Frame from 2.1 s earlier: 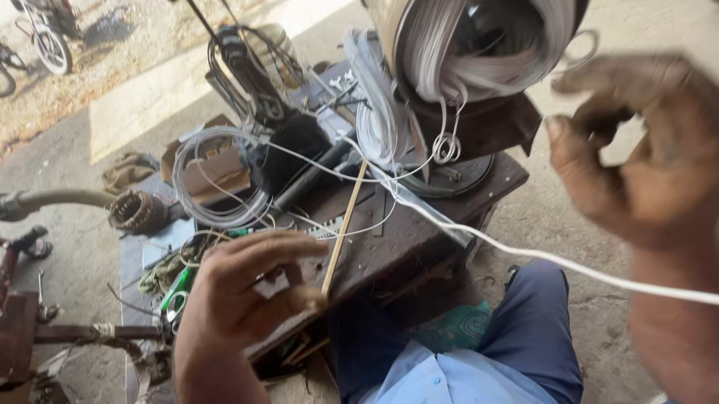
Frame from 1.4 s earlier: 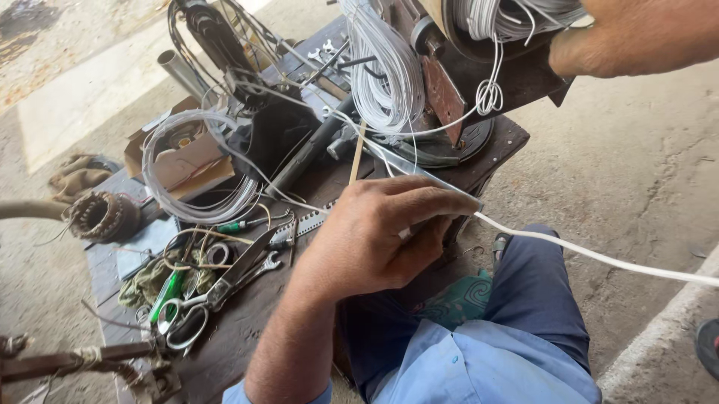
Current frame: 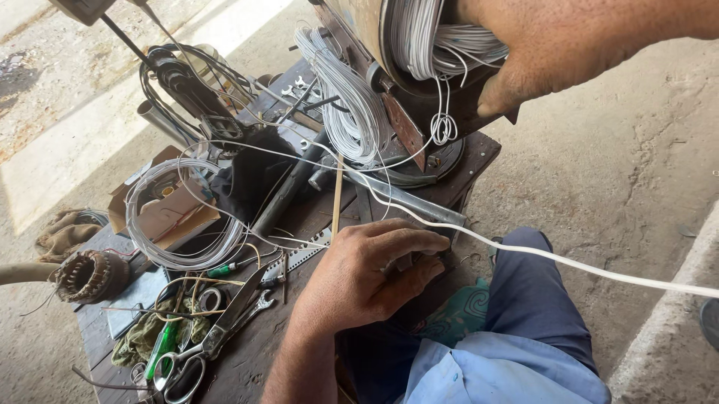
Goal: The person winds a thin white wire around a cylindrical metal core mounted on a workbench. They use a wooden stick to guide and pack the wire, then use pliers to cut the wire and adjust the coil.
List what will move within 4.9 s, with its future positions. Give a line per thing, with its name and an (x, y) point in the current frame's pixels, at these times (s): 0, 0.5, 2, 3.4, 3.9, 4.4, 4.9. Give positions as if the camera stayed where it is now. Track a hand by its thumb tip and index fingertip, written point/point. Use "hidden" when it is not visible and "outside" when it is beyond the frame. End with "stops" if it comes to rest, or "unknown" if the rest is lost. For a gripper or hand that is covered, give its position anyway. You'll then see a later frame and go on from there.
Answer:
cylindrical metal motor stator with white windings: (433, 34) (429, 34) outside stops
short piece of white wire: hidden hidden hidden (335, 114) (348, 109) (362, 104) (357, 99)
left hand: (438, 269)/(447, 242) (434, 278)/(443, 250) (327, 196)/(327, 178) (346, 124)/(327, 115) (346, 108)/(337, 106) (356, 123)/(353, 119) (356, 120)/(354, 106)
right hand: (500, 110)/(506, 49) (491, 107)/(515, 55) (545, 114)/(551, 102) (383, 117)/(369, 64) (378, 139)/(349, 53) (365, 116)/(361, 65) (382, 114)/(363, 65)

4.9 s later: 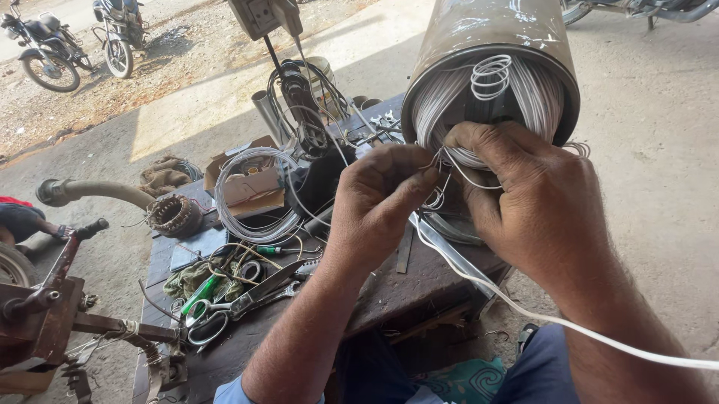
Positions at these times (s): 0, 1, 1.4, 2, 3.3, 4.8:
short piece of white wire: (438, 160) (440, 170) (457, 215) (342, 254) hidden hidden
left hand: (431, 177)/(434, 165) (424, 198)/(436, 189) (436, 245)/(435, 246) (325, 262)/(322, 261) (391, 222)/(383, 195) (469, 183)/(465, 173)
right hand: (455, 178)/(452, 139) (455, 174)/(455, 144) (462, 199)/(465, 139) (550, 209)/(571, 187) (522, 210)/(550, 180) (495, 192)/(510, 174)

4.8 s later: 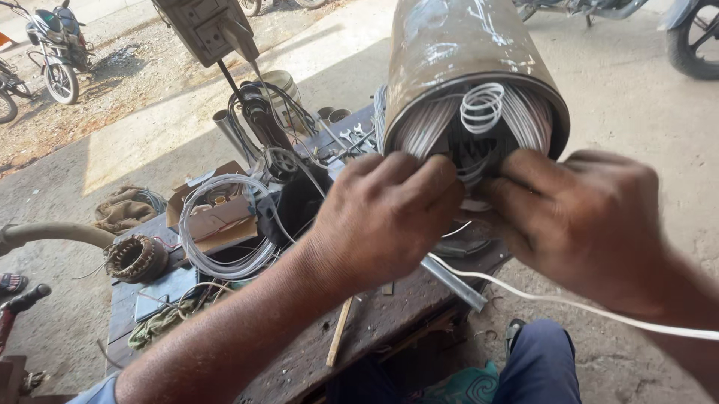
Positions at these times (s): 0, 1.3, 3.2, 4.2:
cylindrical metal motor stator with white windings: (472, 90) (488, 95) hidden (494, 57)
dark-handled pliers: hidden hidden (473, 250) (675, 120)
left hand: (452, 205)/(446, 195) (507, 216)/(496, 171) unknown
right hand: (477, 211)/(490, 192) (507, 195)/(509, 169) (473, 267)/(488, 264) outside

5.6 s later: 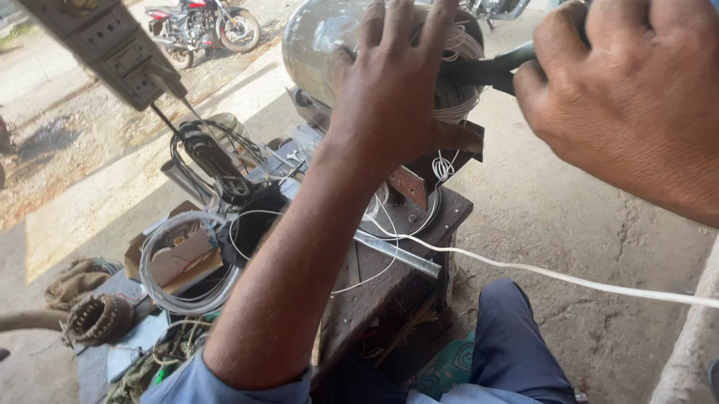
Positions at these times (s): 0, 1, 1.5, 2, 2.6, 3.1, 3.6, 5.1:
cylindrical metal motor stator with white windings: (380, 58) (381, 55) (378, 55) (378, 60) (454, 90) hidden hidden (381, 76)
dark-handled pliers: (494, 72) (535, 89) (483, 56) (565, 25) (437, 284) (425, 291) (463, 252) (441, 101)
translucent white insulation strip: hidden hidden hidden (496, 59) (361, 265) (353, 277) (347, 261) (347, 261)
left hand: (467, 141)/outside (470, 121)/outside (462, 123)/outside (465, 129)/outside (475, 108)/(450, 72) unknown
right hand: (565, 56)/(598, 59) (588, 97)/(601, 77) (520, 46)/(561, 43) (594, 170)/(608, 148) (452, 305)/(459, 284) (438, 310)/(448, 304) (476, 270)/(482, 256) (485, 90)/(508, 66)

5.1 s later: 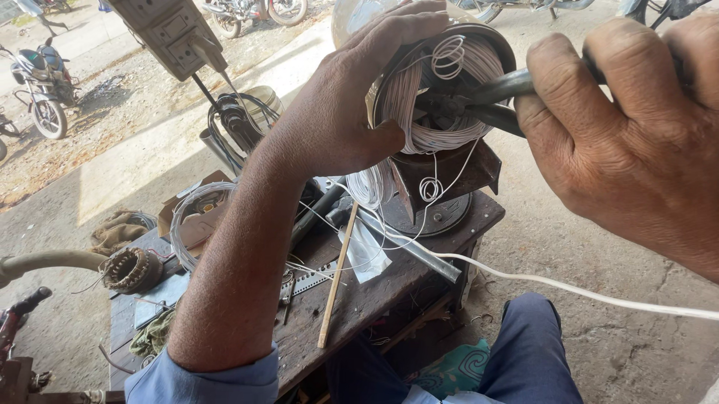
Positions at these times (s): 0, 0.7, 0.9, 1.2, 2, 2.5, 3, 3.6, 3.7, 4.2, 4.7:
cylindrical metal motor stator with white windings: (427, 70) (429, 62) (430, 61) (430, 56) (433, 56) (426, 70) (421, 61) (417, 67) (414, 66) (418, 63) (421, 61)
dark-handled pliers: (489, 103) (481, 99) (483, 104) (491, 113) (501, 106) (465, 113) (469, 105) (455, 102) (450, 98) (462, 109) (470, 91)
left hand: (389, 129)/(432, 22) (461, 178)/(458, 11) (458, 175)/(457, 15) (460, 166)/(458, 25) (419, 115)/(440, 22) (371, 114)/(418, 38) (433, 171)/(428, 10) (404, 121)/(420, 13) (385, 112)/(417, 14) (380, 100)/(421, 14) (370, 108)/(427, 17)
right hand: (541, 96)/(573, 72) (537, 75)/(580, 82) (536, 95)/(584, 95) (551, 108)/(574, 96) (544, 108)/(560, 84) (536, 85)/(576, 107) (531, 83)/(570, 83) (537, 66)/(556, 83) (531, 61)/(553, 69) (541, 88)/(573, 97) (544, 71)/(552, 55)

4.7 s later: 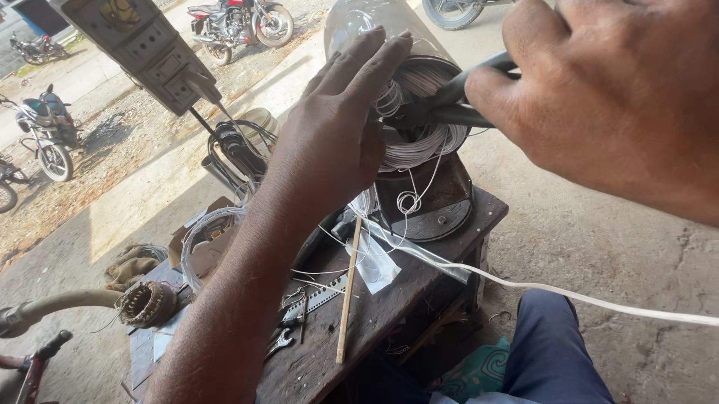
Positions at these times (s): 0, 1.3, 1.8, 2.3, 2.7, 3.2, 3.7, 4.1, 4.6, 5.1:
dark-handled pliers: (452, 101) (446, 114) (460, 108) (457, 102) (461, 111) (463, 125) (481, 123) (494, 129) (534, 160) (506, 152)
left hand: (359, 126)/(402, 39) (417, 157)/(410, 41) (402, 135)/(413, 31) (370, 129)/(412, 31) (389, 148)/(410, 30) (429, 157)/(409, 38) (438, 150)/(418, 28) (437, 152)/(415, 25) (463, 102)/(431, 21) (485, 104)/(431, 7)
right hand: (519, 76)/(525, 60) (503, 92)/(525, 75) (520, 89)/(535, 71) (522, 76)/(536, 72) (517, 83)/(528, 78) (523, 110)/(554, 83) (551, 116)/(561, 88) (558, 136)/(568, 113) (595, 169)/(608, 133) (563, 160)/(596, 133)

